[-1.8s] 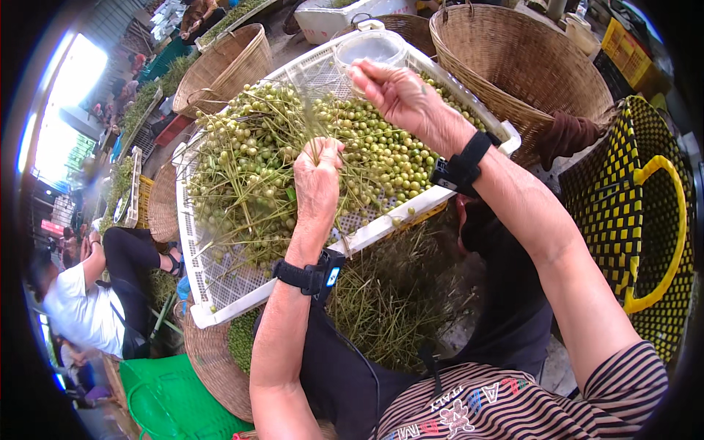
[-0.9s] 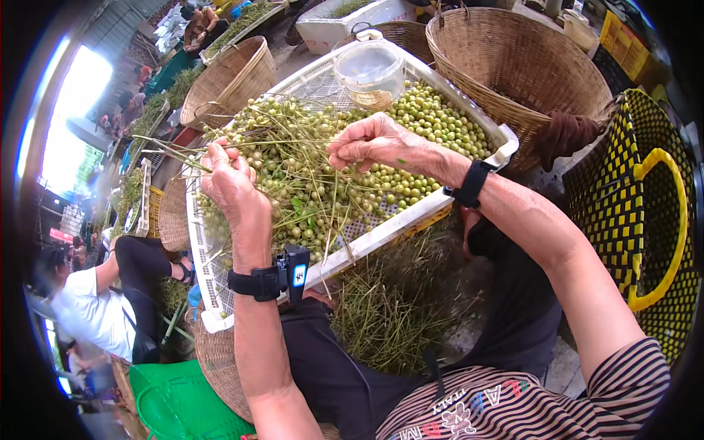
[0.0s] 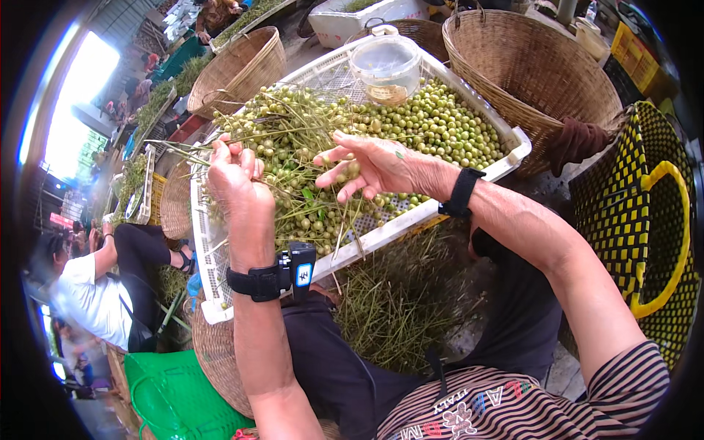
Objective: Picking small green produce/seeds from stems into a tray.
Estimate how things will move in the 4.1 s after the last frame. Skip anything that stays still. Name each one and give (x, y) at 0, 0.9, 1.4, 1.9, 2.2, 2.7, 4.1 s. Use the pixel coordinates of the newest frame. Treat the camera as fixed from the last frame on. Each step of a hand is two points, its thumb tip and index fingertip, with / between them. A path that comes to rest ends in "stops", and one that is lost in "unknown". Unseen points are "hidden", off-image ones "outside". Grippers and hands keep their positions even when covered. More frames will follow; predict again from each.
bunch of green berry stems: (229, 165) (231, 193) (244, 180) (234, 189) (235, 187) (235, 192) (243, 200)
left hand: (214, 140)/(225, 137) (216, 172)/(229, 172) (234, 157)/(243, 155) (216, 170)/(227, 167) (220, 169)/(233, 166) (217, 171)/(228, 169) (224, 181)/(236, 178)
right hand: (339, 138)/(322, 168) (349, 134)/(338, 146) (367, 119)/(365, 131) (378, 128)/(371, 130) (358, 127)/(345, 136) (364, 142)/(350, 141) (350, 135)/(347, 149)

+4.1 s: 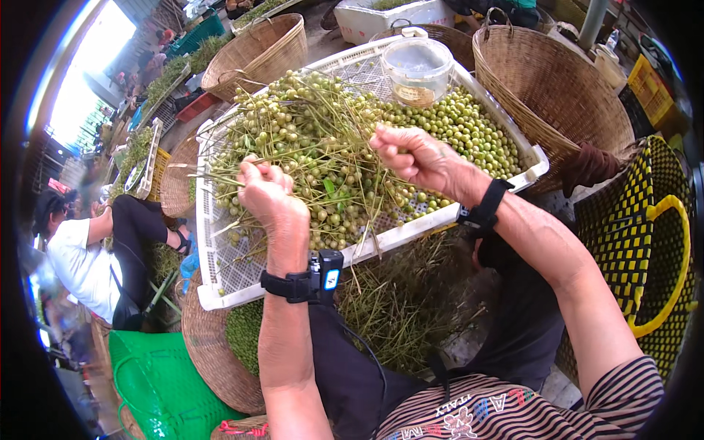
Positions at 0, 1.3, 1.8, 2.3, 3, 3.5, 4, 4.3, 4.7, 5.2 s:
long branching stem with green berries: hidden hidden (444, 84) (441, 106) (357, 129) (334, 133) (326, 138) (336, 132) (325, 133) (323, 135)
left hand: (240, 160)/(254, 158) (353, 348)/(339, 337) (391, 218)/(384, 187) (413, 139)/(412, 122) (371, 131)/(373, 127) (331, 123)/(333, 115) (315, 124)/(316, 120) (315, 121)/(317, 119) (324, 117)/(325, 123) (325, 118)/(323, 131)
right hand: (381, 130)/(376, 144) (385, 185)/(377, 192) (451, 78)/(443, 78) (443, 86)/(438, 91) (395, 141)/(391, 142) (421, 135)/(425, 156) (412, 138)/(404, 146) (436, 119)/(437, 127) (413, 132)/(386, 140) (393, 150)/(377, 154)

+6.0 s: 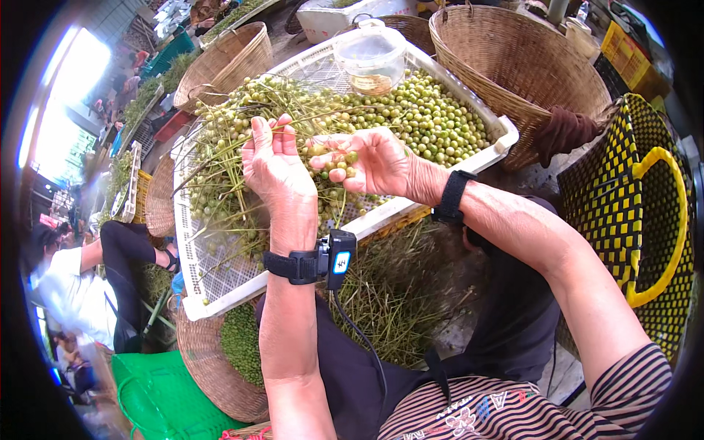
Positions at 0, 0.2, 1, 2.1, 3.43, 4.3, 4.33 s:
long branching stem with green berries: (266, 130) (263, 132) (269, 122) (356, 122) (304, 141) (289, 151) (289, 150)
left hand: (252, 122)/(262, 123) (278, 114)/(278, 123) (247, 117)/(250, 116) (378, 135)/(371, 123) (333, 122)/(330, 128) (314, 126)/(316, 127) (314, 126)/(317, 127)
right hand: (337, 145)/(317, 146) (321, 146)/(314, 152) (369, 134)/(372, 135) (388, 109)/(388, 115) (369, 120)/(369, 133) (376, 160)/(356, 135) (373, 157)/(356, 138)

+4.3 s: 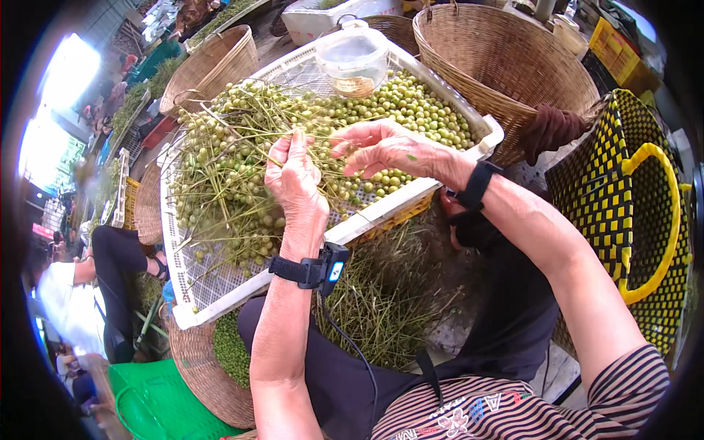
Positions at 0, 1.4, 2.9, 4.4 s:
bunch of berry stems with a leaf: hidden (224, 200) (259, 138) (240, 152)
left hand: (294, 133)/(297, 134) (235, 195)/(229, 184) (290, 120)/(290, 119) (248, 122)/(252, 123)
right hand: (354, 161)/(338, 143) (304, 81)/(300, 82) (306, 151)/(317, 158) (289, 156)/(288, 139)

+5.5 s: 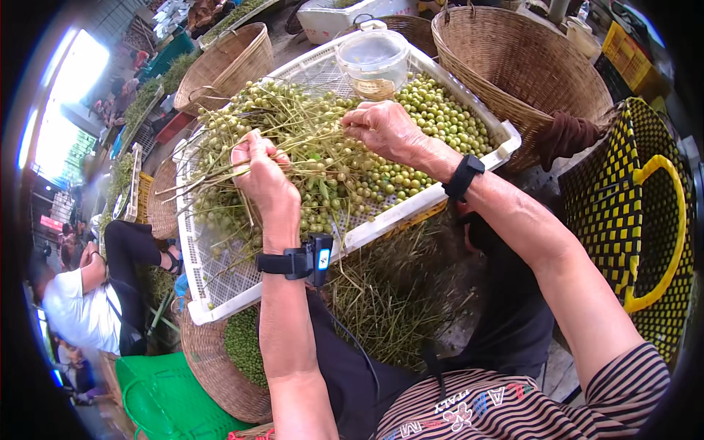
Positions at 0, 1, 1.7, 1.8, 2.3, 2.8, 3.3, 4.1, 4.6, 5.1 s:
bunch of berry stems with a leaf: (264, 161) (264, 162) (258, 162) (259, 159) (283, 150) (273, 161) (274, 156) (276, 151) (287, 151) (289, 156)
left hand: (250, 132)/(256, 135) (252, 130)/(259, 129) (243, 132)/(250, 132) (249, 128)/(256, 126) (290, 120)/(300, 121) (270, 128)/(275, 134) (281, 125)/(285, 133) (278, 125)/(289, 123) (298, 124)/(312, 123) (295, 129)/(305, 129)
right hand: (350, 128)/(346, 123) (355, 144)/(358, 139) (383, 113)/(387, 110) (371, 104)/(365, 99) (352, 116)/(346, 113) (354, 114)/(344, 112) (341, 155)/(326, 145) (337, 139)/(333, 146) (329, 137)/(334, 136) (334, 158)/(339, 159)

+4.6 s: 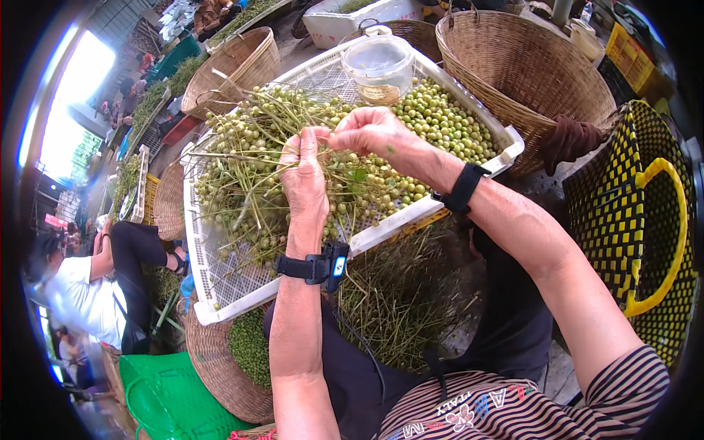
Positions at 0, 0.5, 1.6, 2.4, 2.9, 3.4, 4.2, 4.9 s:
bunch of berry stems with a leaf: (295, 156) (297, 160) (286, 167) (278, 165) (274, 166) (279, 161) (265, 169) (321, 153)
left hand: (306, 129)/(319, 128) (303, 134)/(312, 134) (285, 138)/(297, 135) (266, 139)/(277, 137) (262, 142)/(273, 138) (269, 142)/(280, 139) (251, 153)/(262, 149) (352, 136)/(352, 130)
right hand: (336, 142)/(341, 142) (341, 163)/(346, 164) (360, 130)/(351, 134) (403, 126)/(392, 110) (351, 149)/(344, 151) (368, 135)/(364, 131) (385, 116)/(369, 119) (359, 121)/(351, 138)

